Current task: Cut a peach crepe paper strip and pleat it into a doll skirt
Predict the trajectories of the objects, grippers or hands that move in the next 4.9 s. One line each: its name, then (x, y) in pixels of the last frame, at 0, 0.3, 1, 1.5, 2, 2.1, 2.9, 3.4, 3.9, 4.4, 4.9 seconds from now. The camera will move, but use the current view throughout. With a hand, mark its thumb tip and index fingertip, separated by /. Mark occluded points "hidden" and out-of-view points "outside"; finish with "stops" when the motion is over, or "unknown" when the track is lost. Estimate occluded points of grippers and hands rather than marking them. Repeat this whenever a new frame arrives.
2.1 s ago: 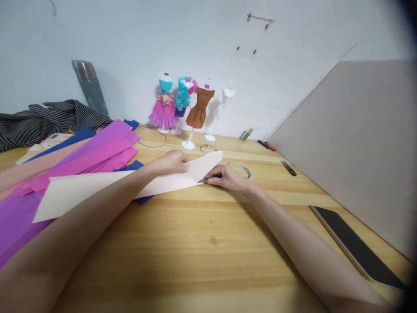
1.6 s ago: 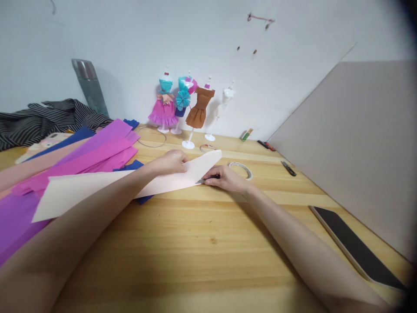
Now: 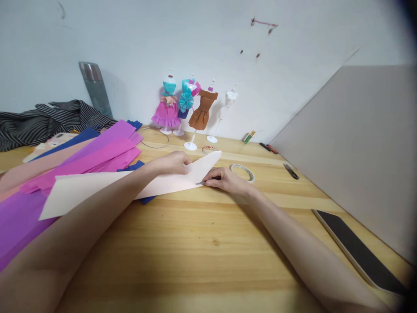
pale peach crepe paper strip: (159, 185) (159, 185) (157, 185) (157, 183) (155, 184) (156, 184) (150, 183) stops
small black thread snips: (207, 181) (205, 182) (213, 179) (220, 175) (215, 178) (213, 178) (205, 180) stops
left hand: (185, 172)/(186, 174) (185, 174)/(187, 174) (183, 173)/(183, 172) (174, 170)/(171, 172) (178, 167)/(173, 171) stops
right hand: (204, 184)/(202, 185) (203, 185)/(200, 185) (212, 182)/(210, 182) (221, 179)/(218, 179) (212, 181)/(209, 181) (210, 182)/(206, 181) (201, 183)/(197, 183) stops

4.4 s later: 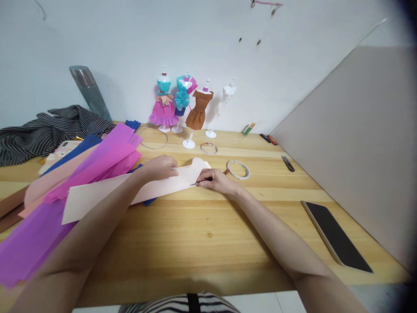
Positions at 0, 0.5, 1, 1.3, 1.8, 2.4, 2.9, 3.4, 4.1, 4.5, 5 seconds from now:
small black thread snips: (201, 181) (200, 181) (201, 181) (201, 181) (201, 182) (197, 183) (197, 183) (197, 182) (196, 182) (192, 184) (192, 184)
right hand: (197, 185)/(196, 185) (197, 185)/(196, 185) (197, 186)/(196, 185) (197, 186)/(196, 185) (198, 186)/(195, 185) (192, 187)/(191, 185) (193, 187)/(190, 185) (192, 186)/(191, 185) (192, 186)/(190, 185) (188, 188)/(186, 187) (187, 188)/(187, 187)

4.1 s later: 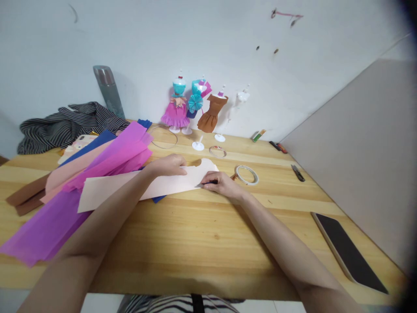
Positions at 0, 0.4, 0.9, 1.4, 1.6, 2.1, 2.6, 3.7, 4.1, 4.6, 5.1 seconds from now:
small black thread snips: (206, 183) (202, 184) (201, 185) (201, 184) (202, 184) (202, 184) (202, 184) (197, 185) stops
right hand: (202, 187)/(199, 186) (198, 188)/(195, 187) (197, 188)/(196, 187) (197, 187)/(197, 187) (198, 187)/(196, 187) (198, 188)/(196, 187) (198, 187)/(197, 188) (192, 189)/(190, 188) stops

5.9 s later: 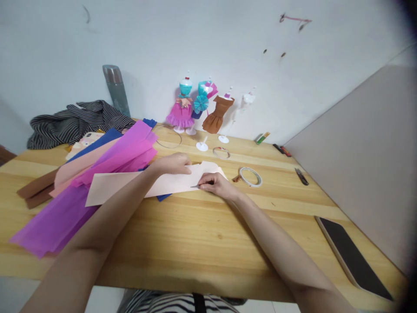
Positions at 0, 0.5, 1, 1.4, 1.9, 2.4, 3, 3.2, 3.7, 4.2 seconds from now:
pale peach crepe paper strip: (166, 183) (165, 184) (165, 185) (165, 185) (164, 183) (164, 183) (164, 184) (164, 184) (160, 184) (151, 185)
left hand: (188, 173)/(184, 173) (188, 173)/(184, 174) (188, 173)/(184, 174) (188, 173)/(184, 174) (187, 173)/(185, 174) (187, 173)/(185, 175) (188, 173)/(185, 175) (187, 172)/(185, 175) (182, 176)/(179, 175) (168, 177)/(169, 177)

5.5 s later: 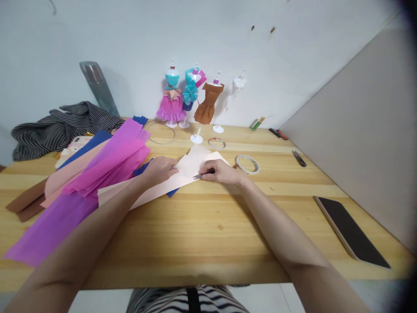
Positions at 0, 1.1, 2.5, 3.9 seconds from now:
small black thread snips: (204, 174) (198, 178) (198, 178) (195, 180)
right hand: (201, 178)/(200, 178) (195, 182)/(194, 182) (195, 183)/(194, 182) (191, 184)/(191, 184)

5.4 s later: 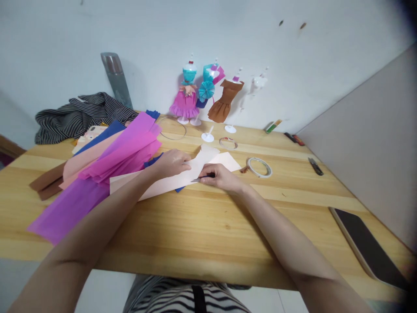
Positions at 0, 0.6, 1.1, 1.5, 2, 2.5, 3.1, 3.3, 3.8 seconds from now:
left hand: (188, 166)/(183, 170) (188, 167)/(183, 171) (188, 167)/(181, 170) (188, 167)/(182, 171) (188, 170)/(182, 172) (176, 176)/(175, 175) (175, 172)/(175, 175) (177, 170)/(178, 173) (180, 171)/(179, 173)
right hand: (199, 181)/(197, 180) (196, 181)/(193, 181) (197, 182)/(195, 182) (197, 182)/(196, 183) (197, 183)/(195, 182) (201, 180)/(202, 179) stops

